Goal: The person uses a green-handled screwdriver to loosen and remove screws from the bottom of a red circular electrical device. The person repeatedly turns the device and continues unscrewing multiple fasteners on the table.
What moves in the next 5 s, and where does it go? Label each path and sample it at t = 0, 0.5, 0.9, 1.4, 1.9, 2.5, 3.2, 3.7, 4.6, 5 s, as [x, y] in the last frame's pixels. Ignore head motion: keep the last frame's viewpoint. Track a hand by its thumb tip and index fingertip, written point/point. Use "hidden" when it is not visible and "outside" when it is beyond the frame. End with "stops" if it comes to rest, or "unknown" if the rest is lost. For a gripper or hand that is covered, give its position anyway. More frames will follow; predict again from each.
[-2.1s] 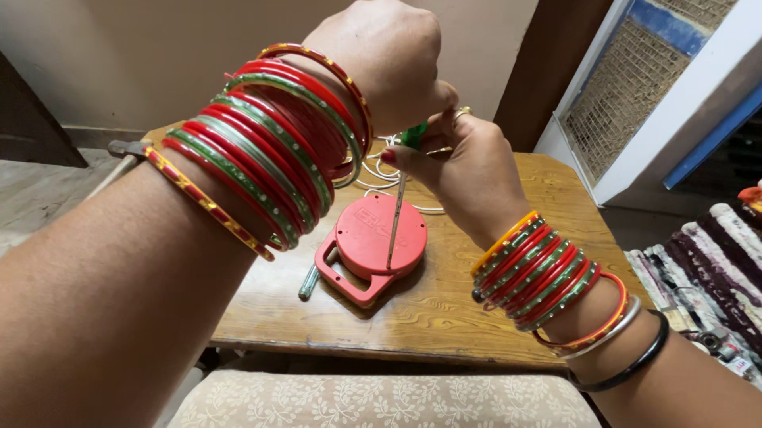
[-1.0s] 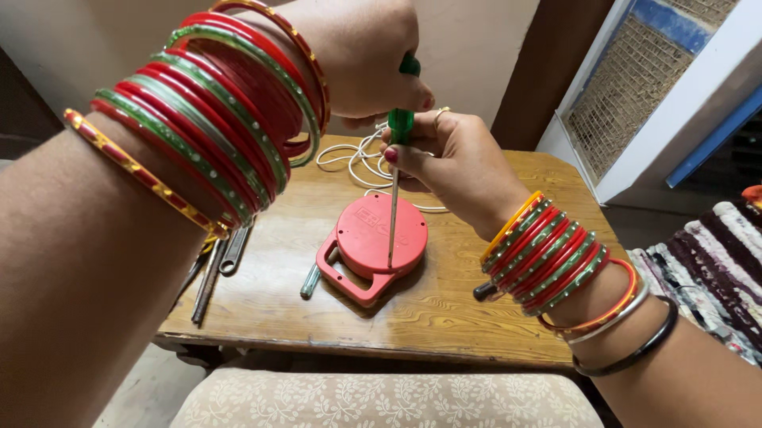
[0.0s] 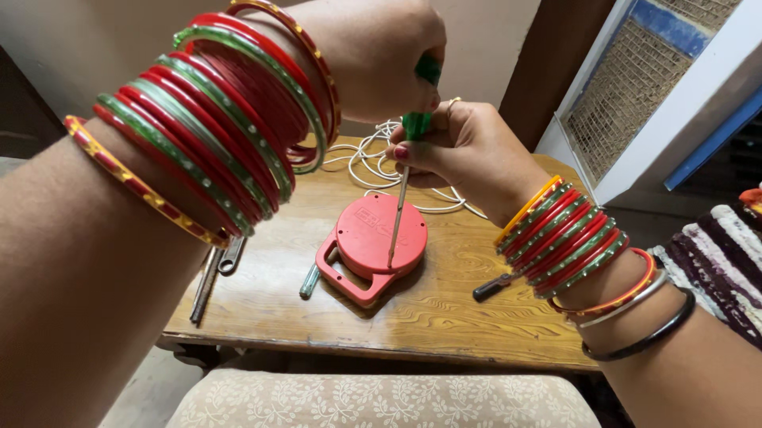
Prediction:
left hand: [433, 106]/[392, 92] [431, 93]/[390, 87] [425, 77]/[382, 89] [416, 104]/[395, 91] [427, 86]/[380, 85] [437, 96]/[415, 88] [434, 82]/[396, 73] [460, 74]/[395, 84] [425, 70]/[389, 78] [455, 74]/[404, 82]
right hand: [402, 147]/[396, 137] [394, 149]/[387, 136] [385, 154]/[395, 153] [390, 157]/[384, 152] [386, 146]/[396, 134] [398, 145]/[393, 143] [393, 131]/[393, 122] [399, 137]/[403, 132] [384, 138]/[388, 130] [394, 141]/[391, 140]

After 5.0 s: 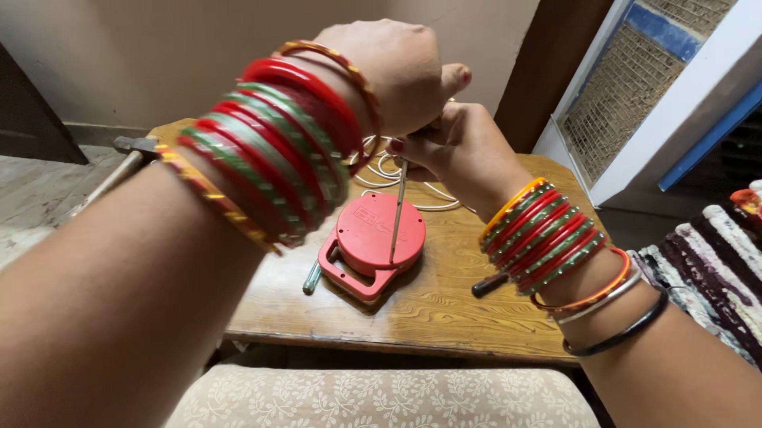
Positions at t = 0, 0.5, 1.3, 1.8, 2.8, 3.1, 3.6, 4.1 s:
long green-handled screwdriver: [406, 159] [401, 156] [409, 157] [399, 154] [403, 158] [396, 175] [395, 159] [390, 175]
left hand: [456, 76]/[405, 84] [424, 92]/[390, 81] [449, 85]/[407, 87] [427, 87]/[387, 84] [437, 89]/[397, 86] [440, 73]/[393, 73] [437, 71]/[386, 91] [424, 80]/[390, 75]
right hand: [395, 141]/[392, 141] [394, 151]/[382, 143] [392, 139]/[389, 142] [381, 135]/[378, 127] [389, 141]/[384, 131] [382, 146]/[406, 140] [384, 149]/[372, 145] [371, 149]/[369, 141]

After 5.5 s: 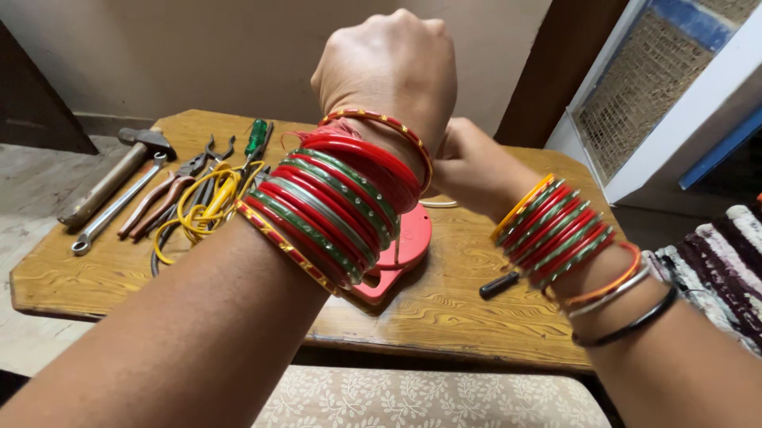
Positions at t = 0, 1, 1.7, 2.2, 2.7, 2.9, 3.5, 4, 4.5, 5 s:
long green-handled screwdriver: [398, 238] [399, 194] [409, 165] [403, 231] [414, 159] [408, 157] [404, 239] [418, 161] [404, 157] [271, 92]
left hand: [413, 80]/[410, 81] [418, 75]/[410, 68] [452, 111]/[398, 92] [427, 63]/[421, 61] [457, 88]/[415, 81] [449, 66]/[413, 80] [427, 91]/[416, 83] [446, 123]/[427, 89] [434, 112]/[406, 78] [282, 56]/[261, 45]
right hand: [392, 165]/[379, 157] [391, 165]/[382, 156] [403, 159]/[390, 147] [400, 163]/[393, 152] [412, 156]/[397, 145] [405, 158]/[388, 149] [408, 145]/[416, 143] [423, 153]/[404, 151] [415, 145]/[394, 145] [410, 192]/[399, 185]

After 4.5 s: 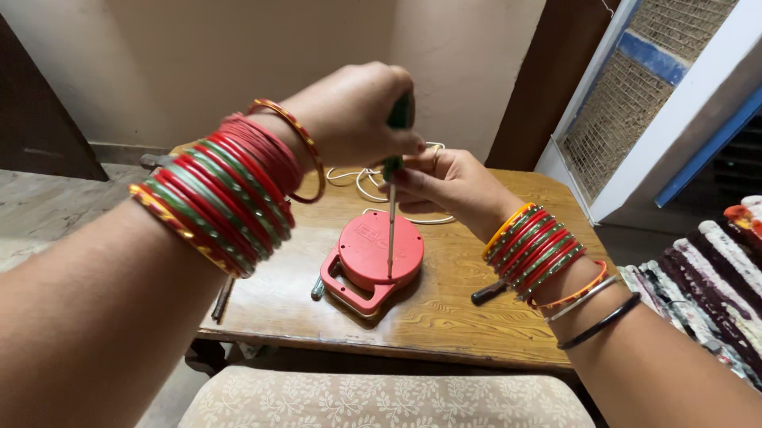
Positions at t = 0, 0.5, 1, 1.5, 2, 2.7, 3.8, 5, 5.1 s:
long green-handled screwdriver: [394, 183] [279, 129] [303, 247] [303, 260] [310, 250] stops
red round extension cord reel: [376, 258] [376, 258] [365, 263] [370, 264] [382, 258] [404, 222] [402, 226] [415, 234] [417, 240]
left hand: [419, 144]/[394, 116] [289, 101]/[271, 93] [300, 287]/[305, 275] [304, 312]/[311, 289] [399, 292]/[370, 216] [430, 252]/[389, 189] [430, 256]/[397, 189] [411, 223]/[386, 197] [403, 223]/[393, 207]
right hand: [403, 172]/[385, 172] [401, 214]/[391, 208] [387, 245]/[388, 223] [385, 264]/[394, 224] [398, 242]/[411, 221] [455, 193]/[416, 200] [458, 198]/[406, 199] [468, 200]/[427, 201] [469, 201]/[436, 203]

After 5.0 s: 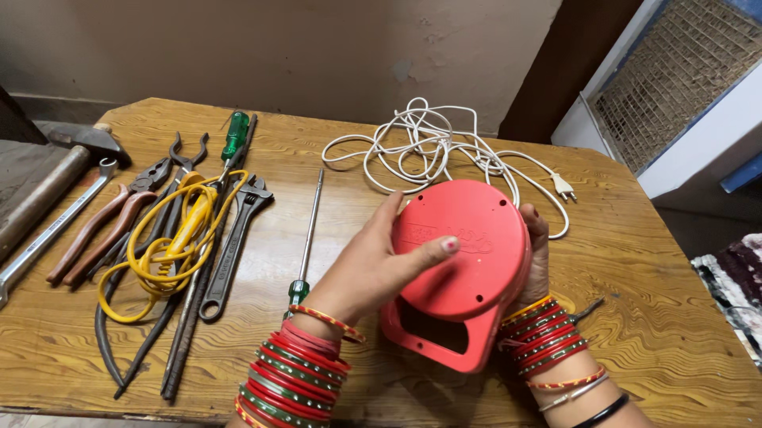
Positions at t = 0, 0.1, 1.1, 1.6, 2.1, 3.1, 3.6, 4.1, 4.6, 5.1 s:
long green-handled screwdriver: [301, 276] [301, 276] [301, 276] [301, 276] [297, 285] [243, 222] [166, 400] [334, 409] [387, 360] [403, 342]
red round extension cord reel: [456, 266] [455, 269] [460, 272] [444, 291] [446, 300] [442, 310] [446, 398] stops
left hand: [451, 250]/[407, 197] [437, 245]/[415, 210] [431, 250]/[398, 201] [419, 266]/[392, 210] [334, 232]/[321, 227] [241, 239]/[214, 207] [167, 368]/[174, 300] unknown
right hand: [529, 207]/[464, 201] [524, 203]/[473, 202] [524, 212]/[516, 214] [500, 217]/[464, 222] [468, 244]/[458, 235] [467, 288]/[475, 249] [459, 275]/[425, 236] [366, 362]/[328, 347] [374, 361]/[342, 349] [381, 353]/[351, 342]

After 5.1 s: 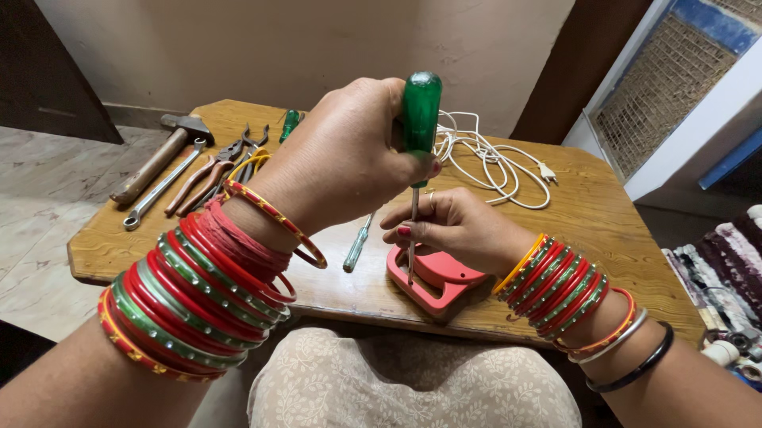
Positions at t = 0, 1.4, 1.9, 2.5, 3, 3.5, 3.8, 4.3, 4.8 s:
long green-handled screwdriver: [417, 181] [416, 153] [417, 159] [424, 171] [425, 176] [424, 186] [425, 181] [428, 177] [420, 175]
left hand: [437, 164]/[410, 145] [436, 140]/[412, 121] [437, 145]/[427, 117] [441, 170]/[422, 138] [431, 161]/[420, 138] [463, 100]/[430, 66] [447, 120]/[435, 121] [454, 116]/[445, 113] [440, 108]/[417, 115]
right hand: [403, 229]/[384, 227] [414, 220]/[389, 218] [412, 224]/[390, 220] [410, 242]/[393, 240] [409, 233]/[399, 231] [407, 239]/[401, 239] [408, 233]/[401, 236] [413, 224]/[397, 218] [413, 158]/[405, 146]

